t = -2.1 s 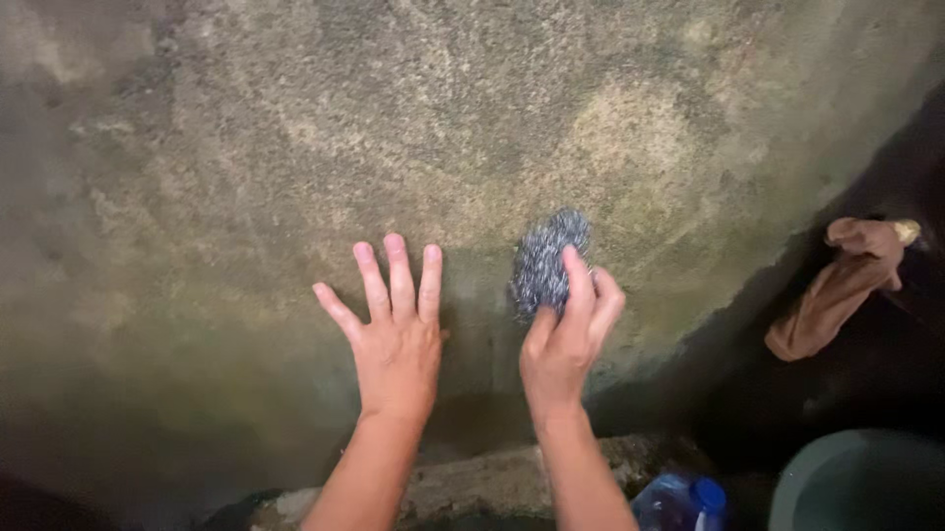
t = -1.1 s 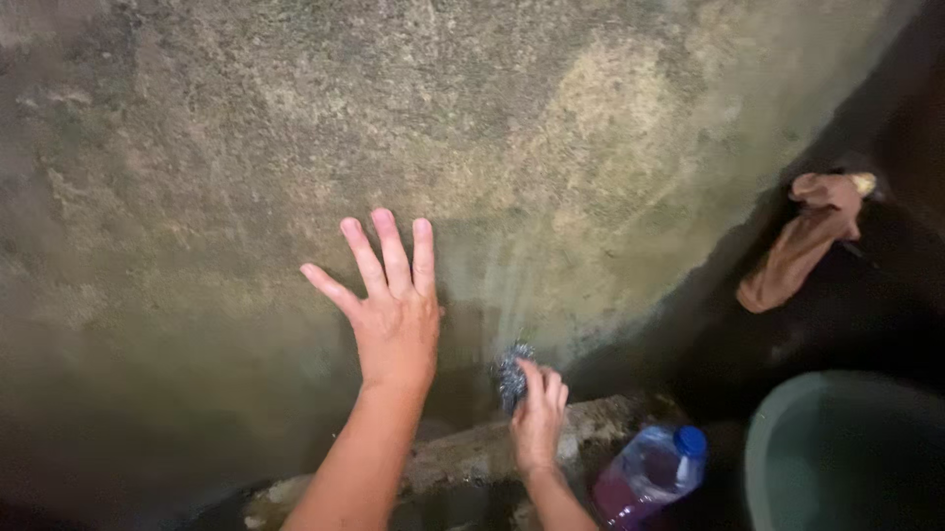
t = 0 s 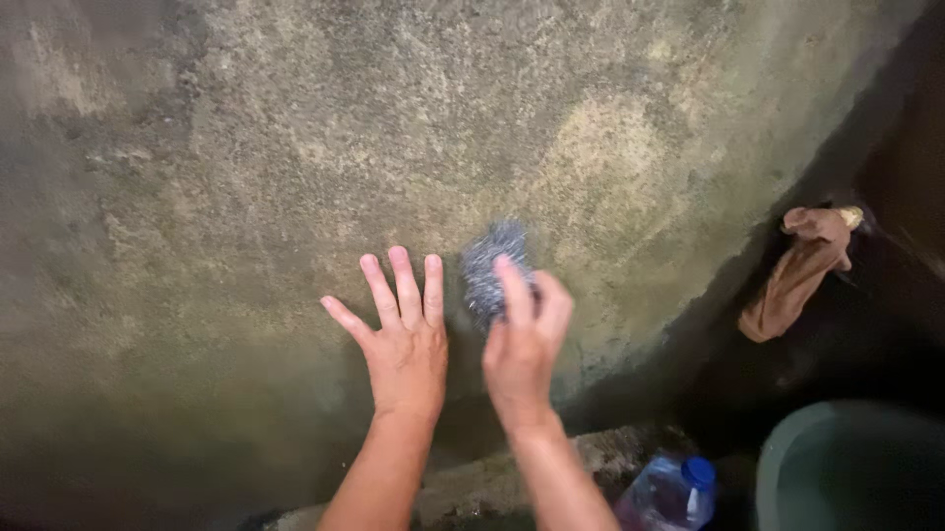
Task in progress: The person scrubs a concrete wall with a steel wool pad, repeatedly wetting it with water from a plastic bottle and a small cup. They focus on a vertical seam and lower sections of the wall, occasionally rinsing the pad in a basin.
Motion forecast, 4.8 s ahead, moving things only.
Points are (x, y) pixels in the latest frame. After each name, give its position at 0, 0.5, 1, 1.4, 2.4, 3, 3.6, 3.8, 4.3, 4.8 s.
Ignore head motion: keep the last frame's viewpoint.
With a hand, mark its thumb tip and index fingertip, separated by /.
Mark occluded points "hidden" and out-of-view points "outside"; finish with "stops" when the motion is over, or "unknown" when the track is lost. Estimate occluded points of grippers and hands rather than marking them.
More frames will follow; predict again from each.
steel wool pad: (496, 273) (552, 322) (536, 394) (588, 288) (549, 413) (324, 477) (176, 503) (218, 468) (281, 415) (187, 326)
left hand: (431, 319)/(432, 255) (456, 346)/(431, 257) (461, 340)/(438, 253) (465, 336)/(442, 255) (453, 341)/(442, 264) (185, 520)/(57, 448) (132, 481)/outside (138, 477)/(3, 440) (170, 471)/(61, 409) (163, 478)/(65, 407)
right hand: (511, 329)/(507, 283) (562, 367)/(569, 318) (555, 419)/(546, 373) (591, 334)/(609, 285) (565, 440)/(557, 392) (365, 511)/(331, 459) outside/(170, 488) (262, 508)/(210, 459) (340, 446)/(283, 407) (241, 382)/(193, 335)

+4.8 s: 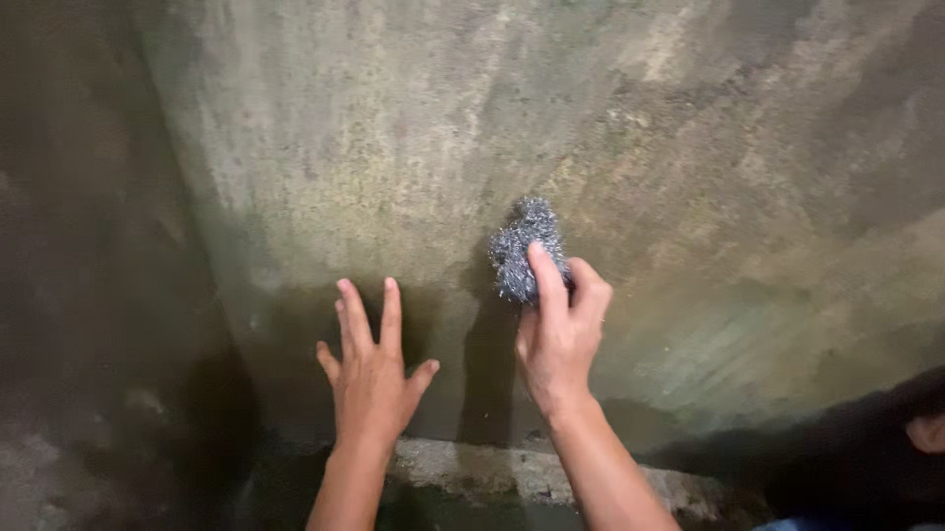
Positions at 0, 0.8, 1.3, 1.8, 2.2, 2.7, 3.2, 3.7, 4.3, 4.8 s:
steel wool pad: (527, 252) (474, 298) (492, 273) (461, 392) (512, 304) (527, 311) (513, 373) (504, 341) (550, 305) (558, 323)
left hand: (434, 364)/(389, 278) (430, 364)/(390, 280) (420, 361)/(390, 290) (422, 369)/(388, 293) (445, 372)/(423, 293) (453, 365)/(431, 289) (462, 377)/(444, 294) (460, 382)/(442, 302) (465, 384)/(445, 301) (467, 369)/(442, 299)
right hand: (541, 312)/(545, 263) (502, 333)/(476, 290) (506, 306)/(515, 275) (486, 406)/(458, 377) (535, 338)/(513, 304) (542, 340)/(552, 318) (543, 401)/(516, 366) (538, 377)/(510, 337) (562, 334)/(577, 298) (570, 351)/(573, 332)

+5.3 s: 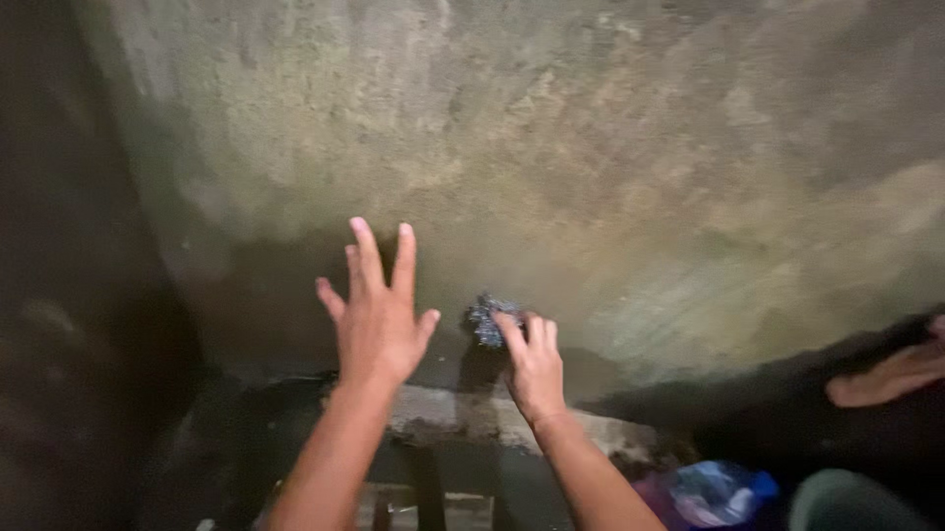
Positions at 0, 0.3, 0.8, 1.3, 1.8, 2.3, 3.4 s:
steel wool pad: (492, 320) (598, 239) (521, 337) (500, 313) (523, 194) (444, 286) (375, 257)
left hand: (435, 314)/(404, 229) (431, 299)/(401, 227) (433, 305)/(406, 226) (428, 303)/(394, 223) (408, 287)/(364, 215) (382, 288)/(345, 222) (324, 302)/(272, 232)
right hand: (524, 362)/(502, 317) (607, 287)/(604, 241) (552, 361)/(526, 326) (541, 342)/(506, 298) (539, 258)/(523, 206) (476, 325)/(445, 284) (419, 299)/(375, 257)

